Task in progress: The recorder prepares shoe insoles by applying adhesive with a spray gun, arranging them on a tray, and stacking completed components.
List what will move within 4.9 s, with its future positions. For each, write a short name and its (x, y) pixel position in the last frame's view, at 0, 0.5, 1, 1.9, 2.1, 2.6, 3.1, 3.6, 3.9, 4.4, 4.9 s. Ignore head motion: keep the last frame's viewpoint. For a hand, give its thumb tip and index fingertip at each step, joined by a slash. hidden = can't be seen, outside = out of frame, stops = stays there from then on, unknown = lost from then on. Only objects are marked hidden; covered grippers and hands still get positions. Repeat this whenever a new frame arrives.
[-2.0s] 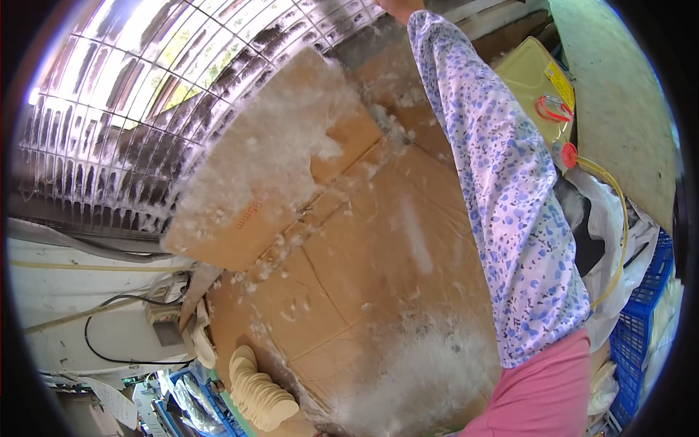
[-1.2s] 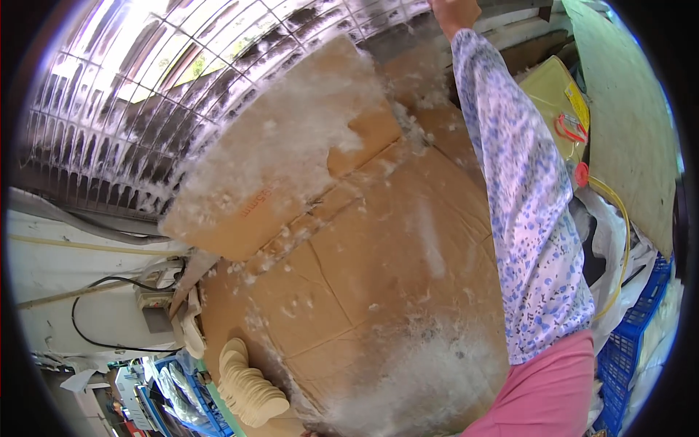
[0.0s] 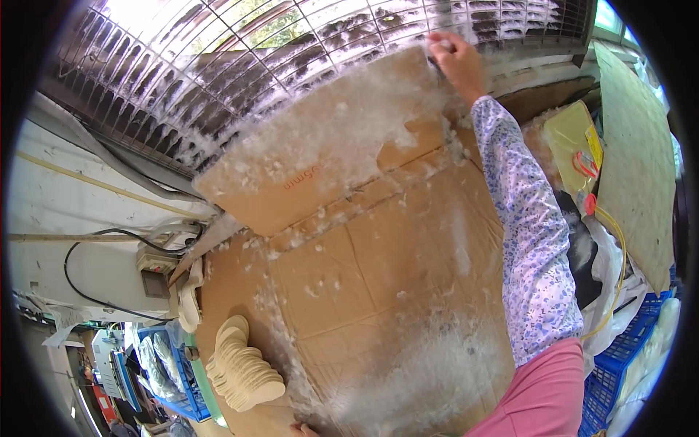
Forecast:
wad of white adhesive fluff: (434, 44) (423, 33) (277, 104) (259, 145) (263, 170) (317, 143) (427, 97) (423, 114) (431, 101) (338, 134) (265, 209)
left hand: (299, 419)/(295, 416) (309, 420)/(304, 417) (313, 421)/(309, 417) (315, 422)/(310, 417) (316, 421)/(312, 415) (312, 420)/(309, 415) (309, 421)/(306, 416) (310, 422)/(306, 417) (314, 420)/(310, 415) (318, 420)/(314, 415) (318, 422)/(316, 418)
right hand: (439, 39)/(440, 37) (413, 37)/(414, 36) (276, 109)/(290, 105) (252, 156)/(258, 136) (271, 172)/(263, 163) (322, 157)/(319, 138) (424, 105)/(427, 94) (398, 122)/(408, 110) (411, 99)/(417, 97) (328, 140)/(330, 123) (268, 219)/(259, 207)

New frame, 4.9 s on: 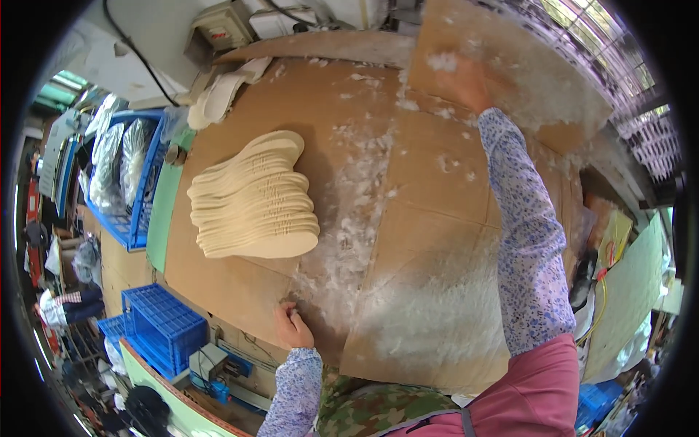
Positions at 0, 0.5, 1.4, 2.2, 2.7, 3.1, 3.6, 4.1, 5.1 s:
wad of white adhesive fluff: (442, 62) (355, 107) (353, 208) (343, 316) (365, 214) (385, 161) (337, 292) (316, 290) (427, 99)
left hand: (293, 312)/(293, 305) (298, 313)/(301, 307) (289, 288)/(288, 270) (300, 290)/(301, 274) (298, 296)/(298, 281) (297, 289)/(298, 277) (299, 292)/(300, 278) (297, 282)/(301, 269) (279, 317)/(281, 307)
right hand: (437, 72)/(436, 56) (357, 117)/(354, 102) (358, 229)/(356, 213) (357, 323)/(349, 313) (373, 228)/(379, 217) (399, 171)/(401, 162) (347, 301)/(348, 287) (327, 299)/(328, 291) (416, 117)/(422, 109)

